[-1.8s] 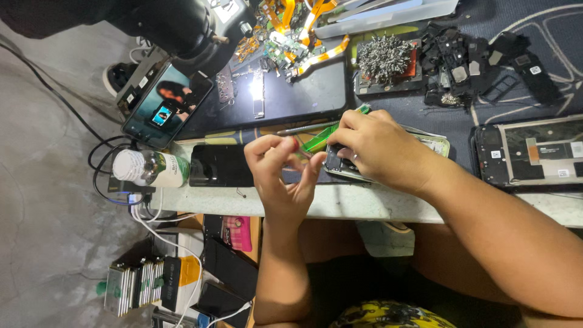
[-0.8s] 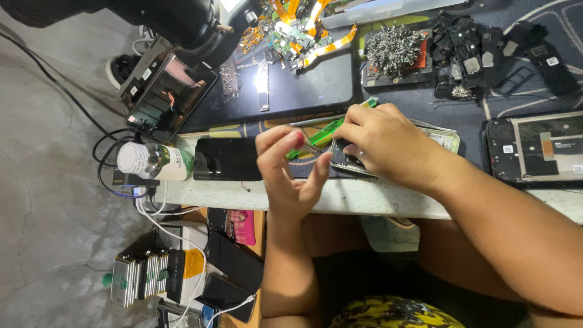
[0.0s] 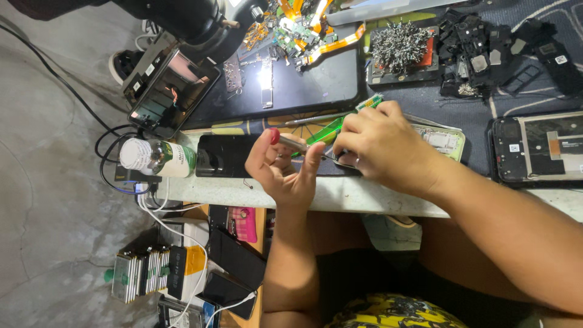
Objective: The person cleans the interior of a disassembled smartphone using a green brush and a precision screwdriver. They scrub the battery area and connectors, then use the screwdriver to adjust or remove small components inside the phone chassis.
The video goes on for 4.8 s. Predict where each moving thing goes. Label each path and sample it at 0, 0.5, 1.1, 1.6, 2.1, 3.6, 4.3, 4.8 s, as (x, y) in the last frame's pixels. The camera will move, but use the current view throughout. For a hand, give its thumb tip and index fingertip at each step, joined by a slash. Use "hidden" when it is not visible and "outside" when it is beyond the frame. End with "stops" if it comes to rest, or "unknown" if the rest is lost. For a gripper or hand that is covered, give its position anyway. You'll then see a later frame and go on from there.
red-capped precision screwdriver: (299, 146) (287, 148) (284, 139) (290, 141) (295, 144) (329, 156) (333, 147) (319, 140)
left hand: (321, 148)/(270, 134) (310, 147)/(254, 140) (308, 138)/(249, 130) (307, 146)/(259, 129) (314, 148)/(269, 132) (340, 158)/(320, 150) (338, 157)/(316, 142) (329, 148)/(305, 133)
right hand: (343, 161)/(341, 153) (341, 156)/(335, 148) (322, 151)/(329, 142) (328, 142)/(330, 137) (344, 139)/(339, 134) (347, 148)/(344, 147) (347, 152)/(343, 146) (350, 153)/(343, 149)

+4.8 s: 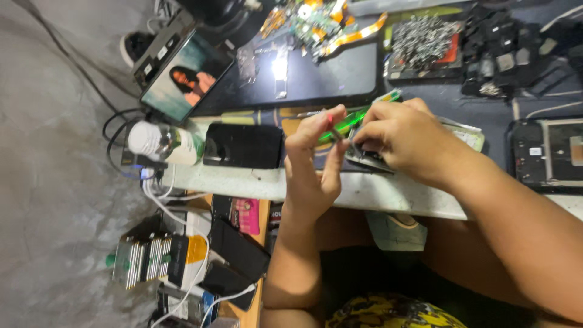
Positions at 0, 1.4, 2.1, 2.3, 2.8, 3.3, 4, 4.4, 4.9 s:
red-capped precision screwdriver: (336, 133) (344, 140) (340, 141) (339, 141) (336, 139) (338, 143) (307, 139) (313, 135) (318, 132)
left hand: (345, 142)/(322, 125) (351, 146)/(332, 129) (346, 147)/(322, 133) (349, 144)/(319, 128) (346, 142)/(318, 124) (347, 146)/(318, 131) (322, 139)/(275, 132) (333, 136)/(284, 123) (334, 134)/(293, 128)
right hand: (364, 148)/(357, 144) (368, 152)/(354, 143) (364, 152)/(357, 144) (366, 158)/(360, 147) (366, 158)/(359, 148) (366, 154)/(358, 147) (364, 152)/(363, 146) (352, 149)/(360, 141) (377, 129)/(375, 119)

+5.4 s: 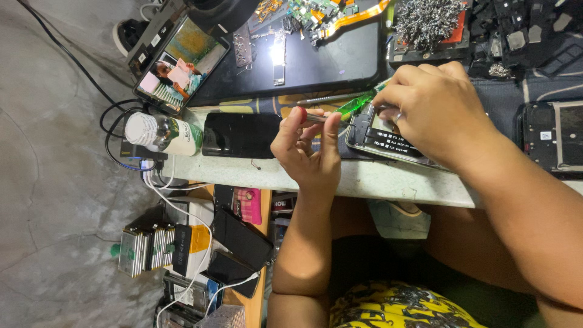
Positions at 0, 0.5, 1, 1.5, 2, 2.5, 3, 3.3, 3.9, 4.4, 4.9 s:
red-capped precision screwdriver: (319, 118) (354, 106) (341, 105) (342, 97) (336, 103) (332, 105) (336, 107) (333, 105) (322, 97) (320, 105) (320, 103)
light green phone chassis: (416, 138) (415, 140) (411, 137) (406, 134) (408, 132) (408, 132) (411, 132) (412, 131) (412, 132) (409, 131) (408, 130)
left hand: (338, 119)/(297, 114) (348, 112)/(339, 89) (362, 108)/(332, 81) (345, 108)/(332, 83) (341, 110)/(325, 90) (340, 112)/(322, 92) (345, 110)/(324, 94) (352, 113)/(317, 87) (336, 100)/(298, 71) (334, 103)/(297, 80) (334, 104)/(297, 77)
right hand: (383, 116)/(378, 106) (391, 115)/(377, 109) (389, 107)/(377, 108) (373, 114)/(363, 105) (382, 114)/(354, 104) (374, 116)/(360, 107) (374, 117)/(360, 108) (375, 116)/(360, 108) (377, 118)/(361, 110) (356, 132)/(358, 126) (352, 132)/(358, 122)

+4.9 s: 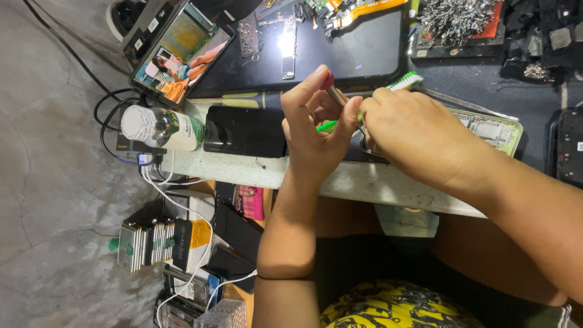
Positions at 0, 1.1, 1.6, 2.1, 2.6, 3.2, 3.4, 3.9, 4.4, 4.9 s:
red-capped precision screwdriver: (342, 101) (325, 98) (315, 98) (298, 104) (305, 108) (312, 102) (312, 102) (313, 104) (314, 105) (313, 147)
light green phone chassis: (441, 135) (434, 149) (435, 147) (434, 153) (440, 159) (440, 159) (440, 159) (440, 159) (435, 168) (425, 169)
black flex cable with white print: (418, 146) (418, 146) (418, 146) (418, 146) (418, 146) (418, 146) (441, 161) (426, 165) (408, 191) (408, 191)
black plastic speaker cover: (382, 133) (382, 133) (382, 133) (382, 133) (382, 133) (382, 133) (382, 133) (382, 133) (382, 133) (374, 144)
left hand: (357, 102)/(317, 70) (347, 96)/(293, 69) (329, 91)/(272, 73) (312, 100)/(256, 90) (314, 105)/(261, 96) (313, 96)/(271, 85) (315, 95)/(272, 85) (316, 98)/(273, 86) (315, 100)/(273, 87) (306, 135)/(278, 116)
right hand: (372, 132)/(379, 122) (375, 124)/(382, 124) (393, 102)/(392, 93) (418, 141)/(423, 103) (444, 117)/(418, 90) (436, 131)/(420, 116) (412, 143)/(401, 131) (400, 139)/(389, 125) (402, 138)/(390, 132) (388, 146)/(375, 133)

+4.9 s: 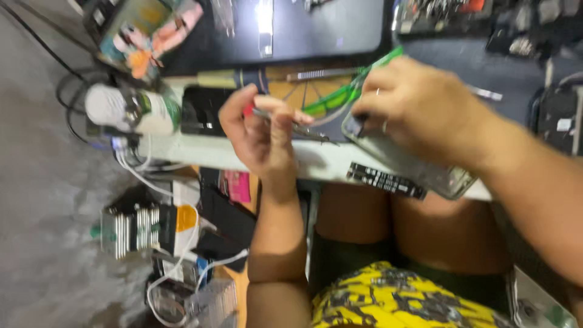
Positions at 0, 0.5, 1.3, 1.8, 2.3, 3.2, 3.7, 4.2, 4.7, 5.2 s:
red-capped precision screwdriver: (291, 126) (286, 103) (273, 52) (312, 47) (329, 53) (377, 96) (349, 31) (344, 12) (368, 78) (348, 125)
light green phone chassis: (412, 149) (407, 147) (432, 142) (432, 142) (432, 142) (432, 142) (432, 142) (432, 142) (432, 142) (424, 149)
black flex cable with white print: (386, 180) (384, 183) outside outside outside (432, 45) (503, 19) (511, 34) (539, 37) hidden
black plastic speaker cover: (359, 122) (371, 93) (448, 22) (484, 3) outside hidden hidden hidden hidden hidden
left hand: (284, 112)/(253, 91) (347, 167)/(353, 149) (315, 24)/(304, 15) (346, 11)/(334, 1) (357, 17)/(348, 6) (393, 71)/(394, 40) (369, 33)/(342, 8) (357, 25)/outside (363, 39)/(343, 28) (330, 113)/(346, 99)
right hand: (374, 124)/(360, 110) (373, 96)/(366, 88) (456, 10)/outside outside outside (416, 59)/(417, 27) (519, 12)/outside outside/(519, 7) outside (393, 141)/(404, 121)

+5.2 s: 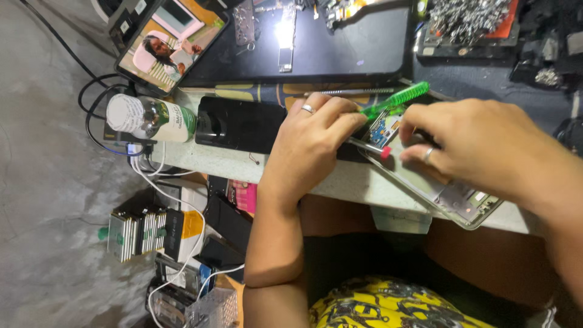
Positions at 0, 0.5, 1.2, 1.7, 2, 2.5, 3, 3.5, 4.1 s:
red-capped precision screwdriver: (363, 146) (364, 153) (327, 144) (346, 103) (341, 111) stops
silver knurled metal craft knife: (351, 92) (351, 92) (351, 92) (351, 92) (351, 92) (351, 92) (351, 92) (355, 96) (344, 79)
left hand: (342, 130)/(360, 118) (356, 156)/(350, 140) (331, 145)/(323, 130) (341, 111)/(339, 99) (340, 117)/(343, 104) (362, 138)/(372, 129) (330, 126)/(321, 122) (328, 108)/(330, 96) (309, 101)/(315, 81)
right hand: (404, 160)/(415, 140) (414, 140)/(417, 100) (420, 129)/(416, 102) (429, 137)/(431, 114) (428, 139)/(425, 108) (445, 109)/(445, 82) (517, 59)/(512, 53) (423, 146)/(377, 116) (422, 136)/(388, 108)

